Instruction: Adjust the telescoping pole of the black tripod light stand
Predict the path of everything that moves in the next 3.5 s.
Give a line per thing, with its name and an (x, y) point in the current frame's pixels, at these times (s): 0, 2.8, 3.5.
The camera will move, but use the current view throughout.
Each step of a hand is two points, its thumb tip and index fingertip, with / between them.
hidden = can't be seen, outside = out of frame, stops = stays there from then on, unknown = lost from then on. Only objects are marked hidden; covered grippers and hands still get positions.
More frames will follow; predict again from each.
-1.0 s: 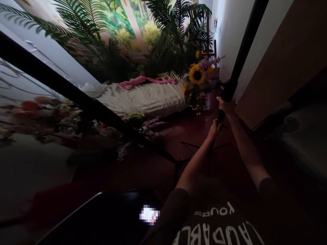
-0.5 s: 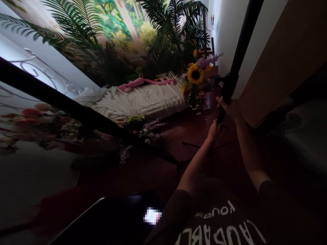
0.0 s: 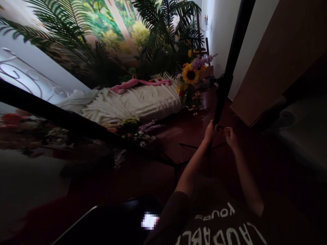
black tripod light stand: (224, 87) (215, 119) (215, 119)
black tripod light stand: (92, 131) (23, 156) (26, 151)
left hand: (217, 125)/(216, 122) (142, 151)/(147, 148) (141, 151)/(145, 148)
right hand: (224, 130)/(224, 129) (176, 153)/(179, 155) (153, 146)/(163, 149)

